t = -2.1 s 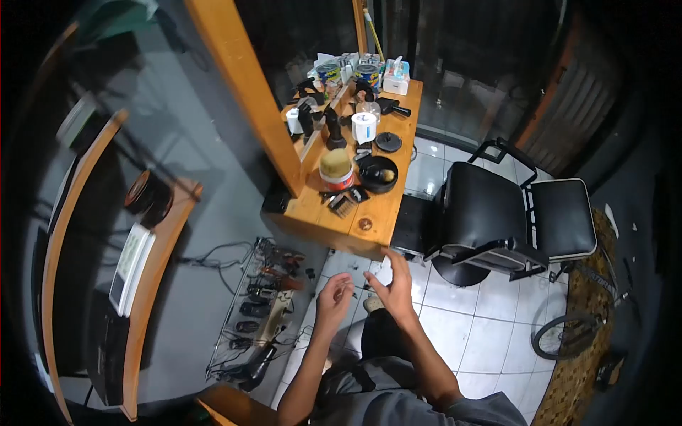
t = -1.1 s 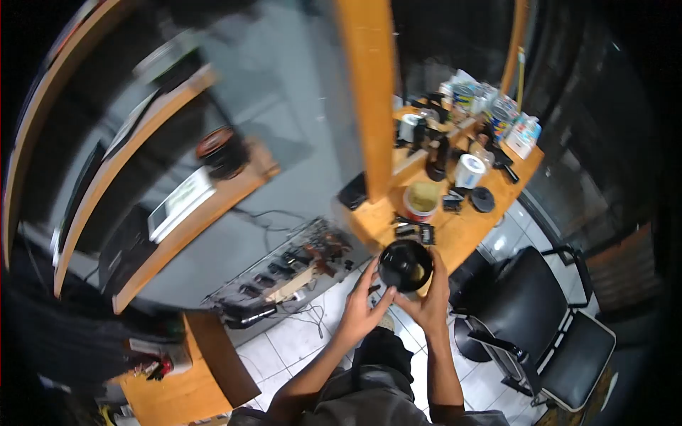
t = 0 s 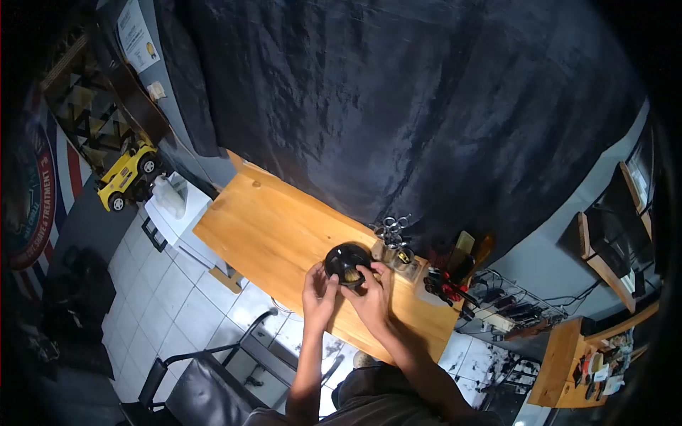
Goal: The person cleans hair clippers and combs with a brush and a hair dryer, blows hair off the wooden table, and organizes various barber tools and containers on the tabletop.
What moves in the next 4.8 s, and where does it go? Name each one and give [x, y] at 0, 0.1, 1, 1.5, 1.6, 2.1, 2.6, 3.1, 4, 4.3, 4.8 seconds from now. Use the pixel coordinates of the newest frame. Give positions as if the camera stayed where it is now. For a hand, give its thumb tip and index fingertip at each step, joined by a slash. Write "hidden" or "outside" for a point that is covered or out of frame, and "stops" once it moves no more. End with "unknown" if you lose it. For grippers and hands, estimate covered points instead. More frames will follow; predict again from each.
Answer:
black bowl: [348, 263] [336, 251] [311, 224] stops
left hand: [334, 276]/[323, 263] [329, 264]/[313, 252] [321, 240]/[293, 229] [328, 260]/[299, 246] [333, 272]/[312, 257] [353, 317]/[336, 298] [340, 320]/[329, 303] [222, 287]/[219, 275] [213, 233]/[211, 230] [210, 229]/[214, 223] [204, 225]/[208, 229]
right hand: [345, 287]/[359, 268] [336, 277]/[350, 253] [327, 265]/[330, 238] [359, 297]/[357, 283] [362, 300]/[360, 288] [364, 328]/[361, 316] [361, 320]/[358, 308] [251, 277]/[253, 265] [217, 236]/[221, 230] [218, 237]/[223, 225] [212, 243]/[215, 219]

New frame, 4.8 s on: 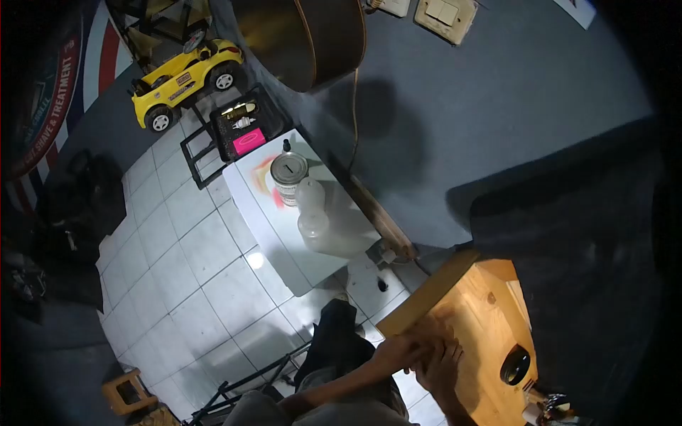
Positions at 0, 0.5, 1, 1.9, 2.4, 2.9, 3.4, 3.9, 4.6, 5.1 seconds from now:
clear plastic bottle: [313, 226] [313, 226] [313, 226] [394, 274] [520, 313] [525, 308] stops
white plastic bottle: [310, 198] [310, 198] [310, 198] [320, 212] [499, 289] [518, 288] [512, 290] [501, 283] stops
tin can with coin slot: [289, 176] [289, 176] [289, 176] [289, 176] [289, 176] [289, 176] [289, 176] [289, 176] [310, 187] [466, 354]
left hand: [425, 346]/[423, 346] [429, 351]/[424, 352] [374, 323]/[375, 310] [322, 220]/[329, 196] [516, 296]/[535, 273] [536, 298]/[549, 281] [525, 299]/[541, 268] [343, 192]/[337, 169] [283, 204]/[284, 171] [438, 373]/[449, 328]
right hand: [419, 361]/[437, 335] [417, 362]/[437, 339] [400, 340]/[422, 326] [374, 278]/[412, 260] [508, 323]/[539, 309] [511, 318]/[540, 307] [508, 326]/[539, 330] [356, 219]/[375, 193] [292, 204]/[333, 164] [446, 366]/[493, 368]

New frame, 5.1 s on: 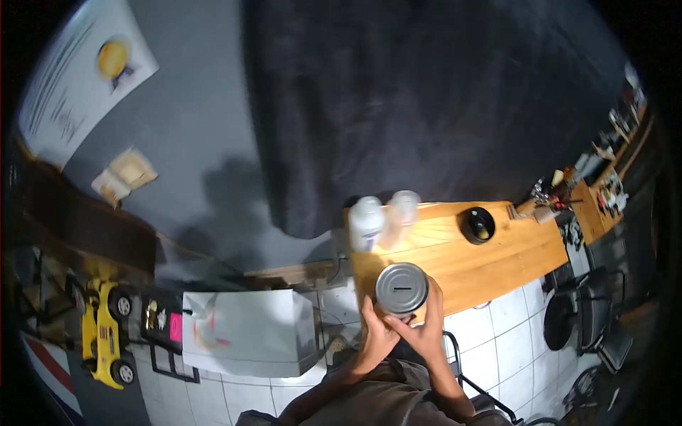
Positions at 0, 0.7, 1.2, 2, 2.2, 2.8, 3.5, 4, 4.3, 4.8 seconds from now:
tin can with coin slot: [402, 291] [422, 221] [424, 222] [424, 222] hidden hidden hidden hidden hidden hidden
left hand: [408, 319]/[368, 293] [461, 271]/[436, 250] [477, 274]/[470, 255] [555, 265]/[556, 256] [584, 256]/[586, 250] [598, 234]/[598, 230] [611, 207]/[610, 192] [610, 199]/[604, 185] [604, 196]/[600, 184] [603, 198]/[597, 186]
right hand: [393, 316]/[425, 277] [441, 253]/[454, 224] [481, 254]/[502, 226] [568, 264]/[576, 255] [591, 261]/[597, 256] [605, 237]/[606, 234] [624, 207]/[624, 205] [620, 199]/[620, 198] [610, 202]/[610, 197] [605, 209]/[604, 199]

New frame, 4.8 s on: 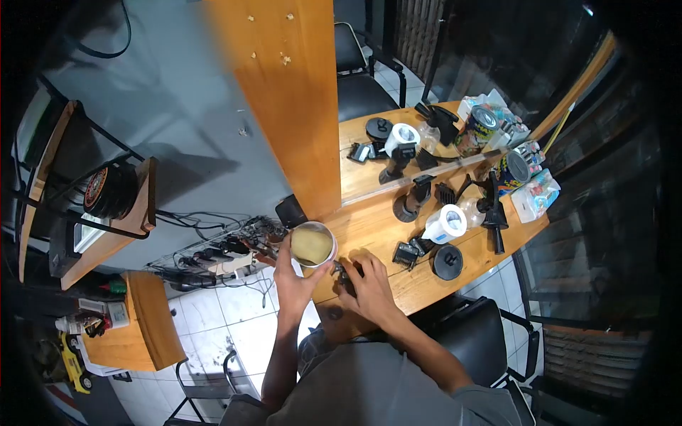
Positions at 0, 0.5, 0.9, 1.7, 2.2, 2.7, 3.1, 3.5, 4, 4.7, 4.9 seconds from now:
red and white tub with yellow sponge: [312, 245] [329, 241] [331, 241] [325, 243] [327, 249] [336, 250] [350, 240] [371, 229] stops
round dark gray lid: [447, 261] [447, 261] [447, 261] [352, 240] [329, 231] [329, 231] [343, 223] [373, 211] stops
clear spray bottle with black trigger: [476, 208] [476, 208] [476, 208] [476, 208] [476, 208] [477, 205] [510, 210] [476, 249] [351, 299] [318, 237] [324, 235]
left hand: [328, 264]/[291, 236] [343, 264]/[306, 227] [337, 261]/[316, 230] [339, 262]/[308, 225] [337, 265]/[306, 226] [360, 271]/[320, 236] [360, 260]/[324, 225] [380, 246]/[358, 212] [341, 323]/[347, 282] [320, 248]/[313, 225] [326, 248]/[319, 223]
right hand: [342, 290]/[347, 260] [415, 244]/[421, 234] [407, 257]/[408, 242] [356, 247]/[358, 231] [393, 210]/[405, 202] [489, 202]/[501, 193] [533, 216]/[540, 206] [511, 256]/[517, 242] [362, 292]/[351, 278] [492, 231]/[503, 228] [487, 235]/[496, 231]

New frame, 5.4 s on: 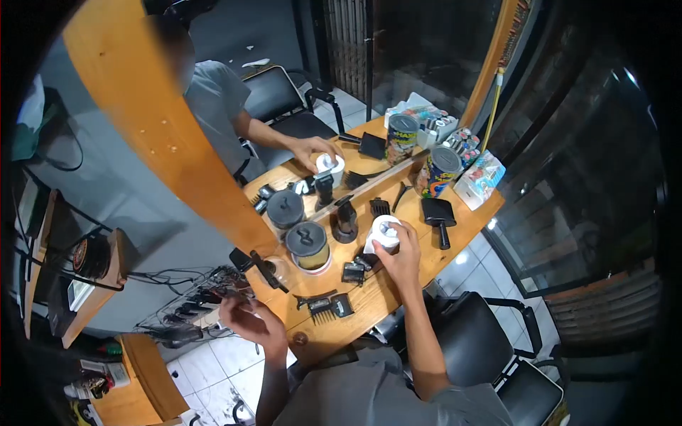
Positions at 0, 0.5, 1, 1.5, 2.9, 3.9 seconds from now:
black neck duster brush: [439, 217] [439, 217] [439, 217] [440, 215] [371, 204] [369, 203]
white neck paper roll: [385, 233] [457, 153] [454, 143] stops
black long-toothed clipper guard: [379, 208] [379, 208] [379, 208] [382, 205] hidden [421, 194]
black long-toothed clipper guard: [365, 260] [365, 260] [365, 260] [365, 260] [365, 260] [388, 234]
small black clipper guard with metal tab: [353, 273] [353, 273] [353, 273] [353, 273] [353, 273] [399, 257]
left hand: [254, 304]/[231, 297] [441, 226]/[443, 208] [443, 213]/[443, 197] [401, 223]/[391, 199] [419, 280]/[414, 249] [397, 247]/[386, 229]
right hand: [375, 245]/[392, 225] [452, 158]/[469, 146] [449, 148]/[462, 135] [436, 226]/[452, 220] [376, 219]/[371, 187] [418, 216]/[426, 200]

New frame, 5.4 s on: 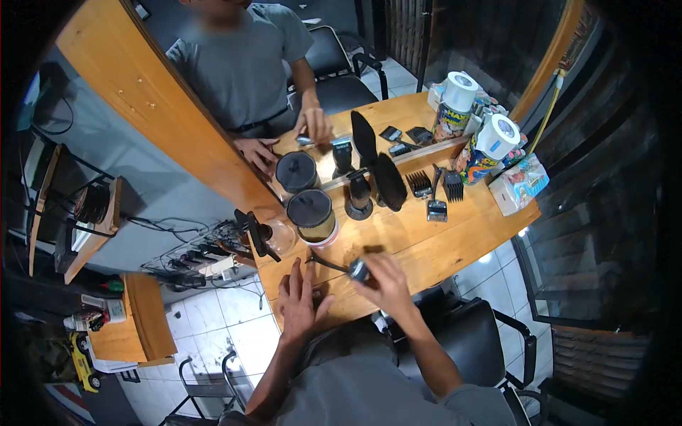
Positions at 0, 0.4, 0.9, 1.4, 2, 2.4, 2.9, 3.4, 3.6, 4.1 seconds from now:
black neck duster brush: [389, 182] [389, 182] [389, 182] [389, 182] [389, 182] [389, 182] [392, 180] [374, 281] [388, 273] [401, 199]
small black clipper guard with metal tab: [359, 271] [438, 181] [434, 171] [434, 171] [434, 171] hidden hidden hidden hidden hidden
large black clipper guard with metal tab: hidden hidden hidden [327, 297] [456, 196] [443, 162] stops
black hair clip: [325, 262] [325, 262] hidden hidden [429, 230] [436, 178] [437, 188] [438, 198] stops
left hand: [330, 297]/[310, 265] [349, 299]/[339, 265] [334, 281]/[327, 281] [318, 268]/[317, 267] [431, 226]/[429, 232] [442, 204]/[423, 176] [404, 273]/[403, 255] [381, 266]/[351, 238] [378, 251]/[393, 249] [383, 301]/[383, 282]
right hand: [357, 283]/[364, 258] [436, 181]/[451, 167] [354, 278]/[357, 262] [324, 309]/[331, 279] [450, 200]/[460, 183] [450, 202]/[458, 172] [397, 193]/[401, 186] [383, 314]/[403, 285] [393, 308]/[415, 278] [400, 205]/[408, 197]

